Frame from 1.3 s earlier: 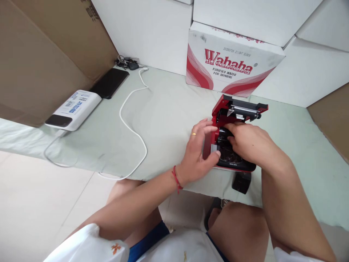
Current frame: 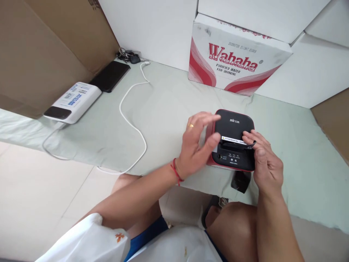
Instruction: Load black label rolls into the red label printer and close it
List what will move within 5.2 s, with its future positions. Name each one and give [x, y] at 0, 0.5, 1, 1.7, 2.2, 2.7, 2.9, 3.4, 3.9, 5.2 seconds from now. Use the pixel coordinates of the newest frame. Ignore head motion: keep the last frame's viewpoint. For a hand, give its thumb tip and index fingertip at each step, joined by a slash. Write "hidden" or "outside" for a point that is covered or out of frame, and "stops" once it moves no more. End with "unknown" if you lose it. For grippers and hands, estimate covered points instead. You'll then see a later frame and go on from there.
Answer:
black label roll with white core: [237, 146] [237, 146] [237, 146] [233, 144] [229, 142] [284, 164] [275, 173] [264, 187] stops
black label roll with white core: [241, 180] [241, 180] [241, 180] [241, 180] [241, 180] [241, 180] [241, 180] [251, 166] [238, 141] [241, 162]
left hand: [221, 139]/[224, 121] [225, 139]/[217, 99] [222, 149]/[223, 110] [219, 148]/[219, 114] [220, 147]/[218, 118] [220, 146]/[217, 119] [220, 146]/[217, 119] [220, 145]/[218, 119] [220, 145]/[216, 120] [235, 186]/[243, 183]
right hand: [256, 150]/[242, 140] [254, 151]/[241, 141] [237, 158]/[258, 134] [259, 157]/[243, 154] [232, 139]/[226, 136] [286, 167]/[281, 158] [273, 166]/[269, 163] [253, 155]/[247, 149] [239, 140]/[230, 133] [275, 140]/[253, 129]

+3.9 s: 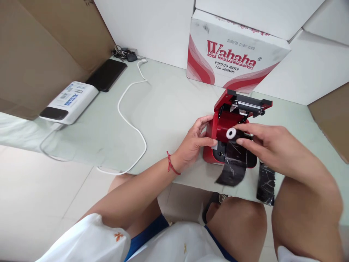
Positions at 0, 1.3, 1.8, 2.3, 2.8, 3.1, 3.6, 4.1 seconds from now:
black label roll with white core: [237, 138] [240, 159] [244, 152] [244, 152] [240, 158] [230, 142] [233, 133] [275, 140]
left hand: [219, 143]/[215, 118] [234, 182]/[242, 179] [229, 131]/[222, 103] [224, 137]/[218, 105] [218, 146]/[212, 104] [219, 145]/[213, 105] [220, 144]/[218, 114] [219, 143]/[217, 115]
right hand: [237, 138]/[229, 131] [273, 137]/[251, 126] [260, 152]/[243, 141] [255, 153]/[246, 142] [244, 159]/[243, 154] [248, 156]/[244, 153] [284, 120]/[279, 113] [312, 143]/[307, 136]

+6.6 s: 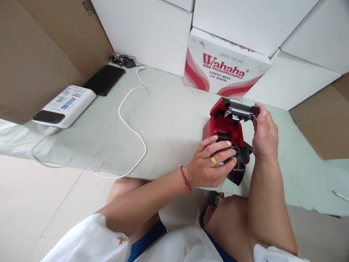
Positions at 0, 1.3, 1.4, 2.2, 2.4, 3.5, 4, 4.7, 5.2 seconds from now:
red label printer with black lid: [225, 133] [231, 137] [230, 138] [233, 138] [231, 134] [227, 133] stops
black label roll with white core: [225, 142] [232, 140] [233, 140] [233, 151] [229, 139] [254, 170] stops
black label roll with white core: [240, 169] [240, 169] [240, 169] [240, 169] [240, 169] [240, 169] [248, 154] [229, 136] [226, 142]
left hand: [229, 166]/[237, 165] [217, 143]/[218, 115] [215, 144]/[216, 113] [217, 145]/[211, 110] [219, 144]/[215, 114] [205, 139]/[206, 130] [202, 140]/[204, 136] [220, 168]/[233, 158] [226, 165]/[233, 166]
right hand: [265, 112]/[255, 104] [247, 147]/[242, 139] [240, 149]/[246, 135] [237, 151]/[231, 147] [239, 148]/[231, 144] [266, 177]/[258, 174] [246, 150]/[244, 146] [226, 133]/[218, 129] [267, 105]/[258, 103]

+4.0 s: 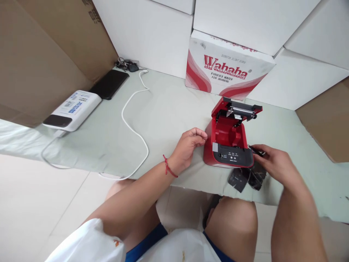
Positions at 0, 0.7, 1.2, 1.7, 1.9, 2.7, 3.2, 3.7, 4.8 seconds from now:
black label roll with white core: [252, 156] [231, 138] [228, 144] [238, 160] [240, 149] [240, 149] [240, 154] [231, 146] [261, 167]
left hand: [204, 142]/[206, 138] [222, 171]/[235, 161] [228, 168]/[236, 170] [223, 170]/[241, 163] [213, 138]/[219, 121] [220, 137]/[218, 117] [216, 146]/[211, 112] [219, 146]/[216, 117] [218, 146]/[215, 121]
right hand: [250, 152]/[248, 147] [228, 135]/[220, 130] [270, 105]/[261, 104] [268, 137]/[248, 133] [256, 146]/[243, 140] [247, 153]/[244, 139] [243, 156]/[242, 150] [248, 144]/[239, 148] [260, 163]/[254, 159]

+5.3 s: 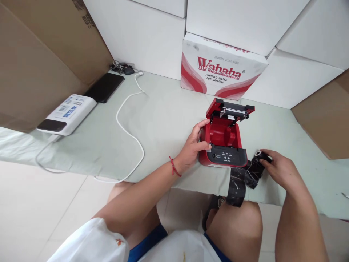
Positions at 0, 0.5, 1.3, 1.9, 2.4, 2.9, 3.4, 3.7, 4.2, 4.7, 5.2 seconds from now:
black label roll with white core: [262, 160] [255, 159] [226, 145] [226, 155] [228, 147] [228, 141] [231, 140] [227, 151] [227, 156] [228, 139] [276, 134]
left hand: [211, 148]/[210, 122] [211, 148]/[209, 122] [222, 173]/[230, 164] [226, 177]/[235, 176] [216, 134]/[211, 116] [214, 138]/[208, 111] [213, 148]/[207, 111] [214, 147]/[202, 110] [213, 147]/[205, 112] [212, 145]/[210, 124] [209, 144]/[208, 126]
right hand: [262, 159]/[259, 153] [244, 162]/[233, 152] [225, 125]/[218, 126] [255, 135]/[245, 124] [247, 151]/[236, 144] [247, 147]/[236, 146] [229, 151]/[249, 129] [231, 151]/[226, 149] [232, 154]/[223, 154] [235, 140]/[230, 137] [311, 135]/[314, 137]

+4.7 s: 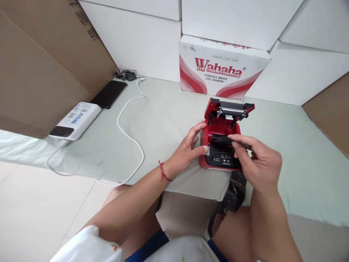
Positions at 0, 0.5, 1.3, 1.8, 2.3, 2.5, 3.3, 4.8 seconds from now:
black label roll with white core: [222, 141] [277, 134] [259, 161] [246, 180] stops
black label roll with white core: [236, 189] [236, 189] [239, 180] [238, 146] [222, 139] [221, 145] [236, 153] [229, 159]
left hand: [210, 147]/[208, 125] [206, 146]/[205, 127] [204, 147]/[204, 130] [203, 161]/[209, 145] [219, 172]/[226, 168] [219, 170]/[227, 169] [214, 170]/[224, 141] [208, 149]/[204, 116]
right hand: [233, 141]/[228, 138] [322, 133]/[327, 136] [242, 167]/[238, 161] [240, 148]/[232, 140] [221, 135]/[214, 130] [237, 114]/[231, 119] [250, 152]/[236, 143] [237, 169]/[223, 156]

